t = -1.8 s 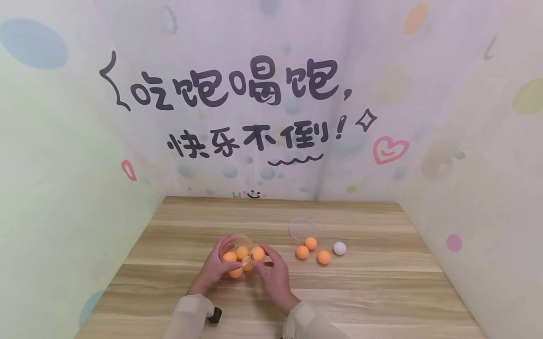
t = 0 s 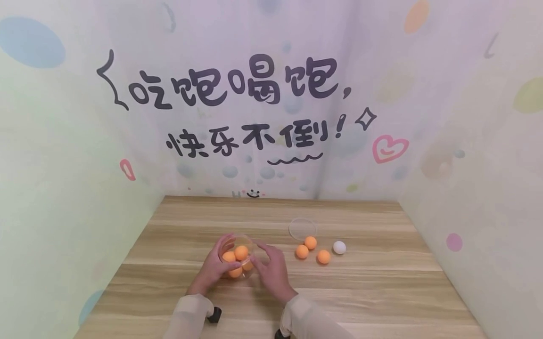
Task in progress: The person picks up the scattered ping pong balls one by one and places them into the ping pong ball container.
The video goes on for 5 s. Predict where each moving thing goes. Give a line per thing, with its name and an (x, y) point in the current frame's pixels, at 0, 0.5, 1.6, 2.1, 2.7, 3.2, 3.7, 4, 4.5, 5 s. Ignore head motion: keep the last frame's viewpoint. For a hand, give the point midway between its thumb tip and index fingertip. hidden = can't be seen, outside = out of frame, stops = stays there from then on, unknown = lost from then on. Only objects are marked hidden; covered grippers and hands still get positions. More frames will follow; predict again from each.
orange ping pong ball: (301, 251) (301, 251) hidden hidden (293, 249) (286, 251) (283, 252) (281, 251) (273, 250) (263, 250)
right hand: (252, 250) (261, 251) (279, 252) (282, 255) (281, 255) (282, 252) (279, 250) (277, 250) (269, 248) (259, 248)

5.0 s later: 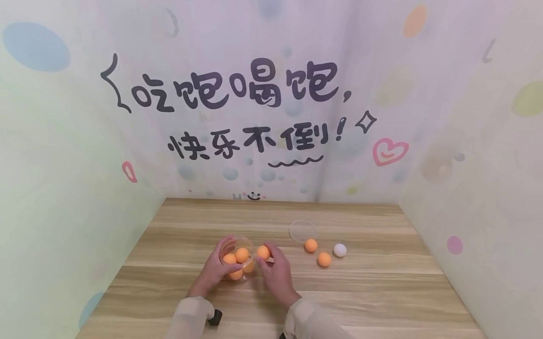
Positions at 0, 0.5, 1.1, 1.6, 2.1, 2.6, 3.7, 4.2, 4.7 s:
orange ping pong ball: (264, 252) (259, 252) (252, 250) (245, 252) (238, 259) stops
right hand: (259, 250) (255, 250) (248, 247) (246, 250) (251, 253) (262, 253) (277, 253) (287, 247) (289, 247)

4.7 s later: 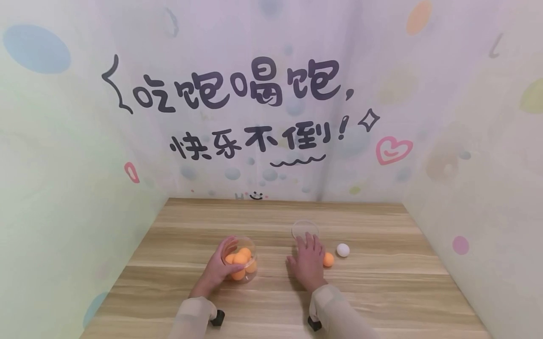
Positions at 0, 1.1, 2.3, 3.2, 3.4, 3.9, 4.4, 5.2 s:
orange ping pong ball: hidden hidden (298, 248) (271, 248) (266, 248) (256, 247) (246, 245) (245, 244)
right hand: (292, 247) (289, 249) (288, 254) (267, 247) (262, 247) (253, 244) (246, 246) (245, 248)

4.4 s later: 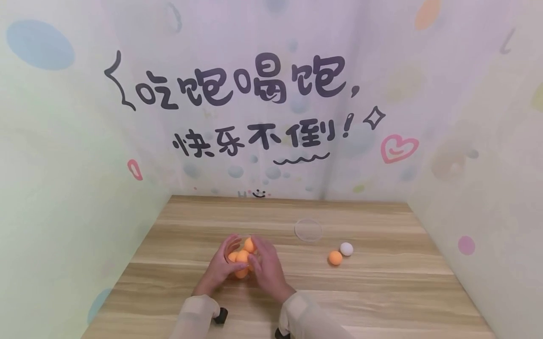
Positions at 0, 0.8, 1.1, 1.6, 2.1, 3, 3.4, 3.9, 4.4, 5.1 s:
orange ping pong ball: (249, 244) (248, 243) (237, 244) stops
right hand: (249, 245) (248, 247) (246, 249) (248, 251) (255, 251) (273, 255) (275, 255) (285, 251) (292, 250) (304, 249)

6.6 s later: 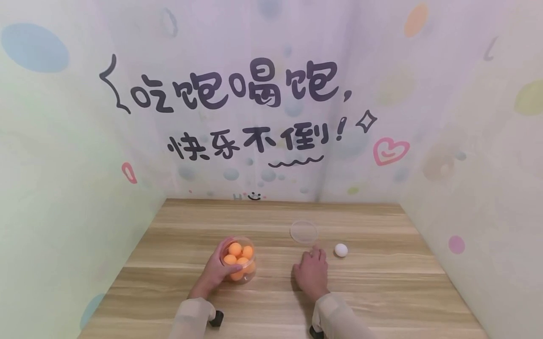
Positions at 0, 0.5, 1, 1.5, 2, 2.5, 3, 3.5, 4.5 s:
orange ping pong ball: (315, 252) (303, 249) (297, 247) (289, 250) (277, 252) (269, 252) (255, 251) (249, 251) (246, 253)
right hand: (300, 261) (295, 254) (292, 253) (286, 251) (273, 251) (266, 251) (252, 249) (247, 249) (263, 249)

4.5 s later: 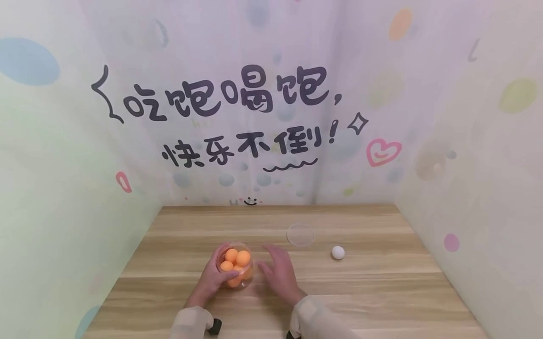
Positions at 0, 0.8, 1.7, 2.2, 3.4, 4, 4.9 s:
white ping pong ball: (338, 252) (338, 252) (338, 252) (338, 252) (334, 250) (327, 250) (310, 250)
right hand: (260, 254) (286, 250) (306, 250) (311, 251) (318, 253) (315, 254) (308, 254)

